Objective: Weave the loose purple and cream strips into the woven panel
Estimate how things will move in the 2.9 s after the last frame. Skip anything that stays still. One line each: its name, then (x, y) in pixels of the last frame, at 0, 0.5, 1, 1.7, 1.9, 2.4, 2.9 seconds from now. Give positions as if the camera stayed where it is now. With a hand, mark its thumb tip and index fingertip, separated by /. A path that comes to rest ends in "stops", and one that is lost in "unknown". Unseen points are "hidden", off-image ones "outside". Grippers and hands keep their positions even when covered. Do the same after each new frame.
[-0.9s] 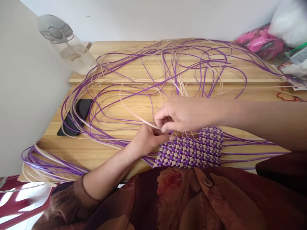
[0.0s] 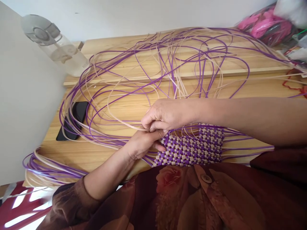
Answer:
cream weaving strip: (109, 111) (107, 112) (107, 113) (107, 114) (107, 112) (107, 111) (103, 110)
purple weaving strip: hidden (190, 115) (189, 116) (187, 119) (187, 120) (171, 112) (169, 117)
left hand: (171, 132)/(167, 128) (170, 134)/(165, 135) (169, 134)/(164, 134) (173, 135)/(165, 137) (172, 134)/(165, 137) (172, 134)/(164, 137) (168, 143)/(165, 133)
right hand: (153, 130)/(156, 134) (176, 145)/(172, 143) (175, 149)/(177, 149) (167, 156)/(173, 159) (168, 154)/(174, 158) (169, 103)/(173, 107) (171, 106)/(182, 114)

